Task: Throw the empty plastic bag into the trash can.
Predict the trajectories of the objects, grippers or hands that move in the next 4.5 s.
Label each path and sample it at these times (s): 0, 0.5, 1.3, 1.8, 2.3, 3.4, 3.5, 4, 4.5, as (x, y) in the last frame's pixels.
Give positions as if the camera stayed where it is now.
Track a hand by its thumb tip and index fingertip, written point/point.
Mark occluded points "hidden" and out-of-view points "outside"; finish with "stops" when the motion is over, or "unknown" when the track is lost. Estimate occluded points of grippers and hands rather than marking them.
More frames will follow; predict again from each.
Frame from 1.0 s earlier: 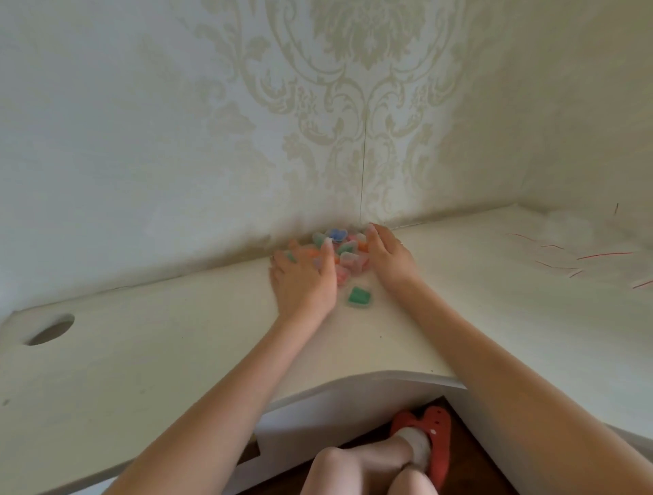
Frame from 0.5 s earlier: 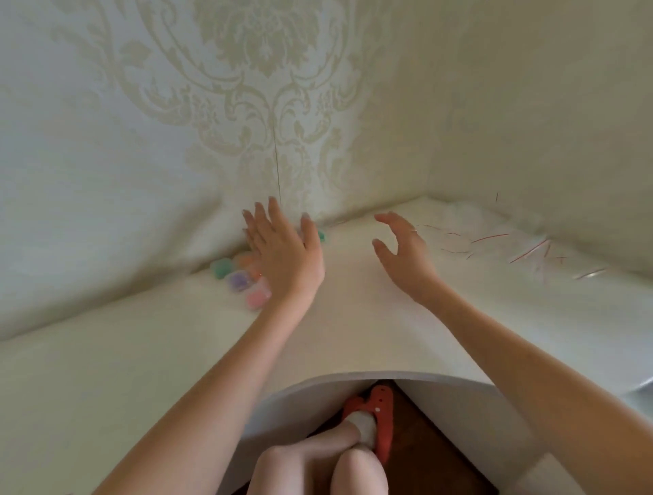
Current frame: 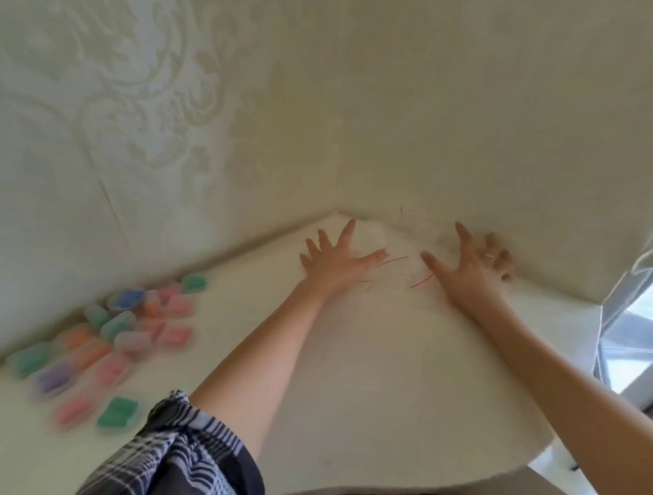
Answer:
clear plastic zip bags with red strips: (406, 260) (378, 259) (372, 273) (373, 284) (399, 358) (474, 494) outside outside outside
left hand: (390, 251)/(353, 220) (394, 223)/(369, 225) (364, 244)/(350, 224) (363, 255)/(355, 268) (372, 267)/(373, 274) (373, 391)/(392, 346) (445, 396)/(463, 359) outside outside
right hand: (425, 251)/(461, 223) (384, 238)/(380, 231) (373, 220)/(366, 242) (370, 332)/(379, 245) (385, 350)/(372, 263) (457, 399)/(465, 383) (510, 442)/(528, 424) outside outside

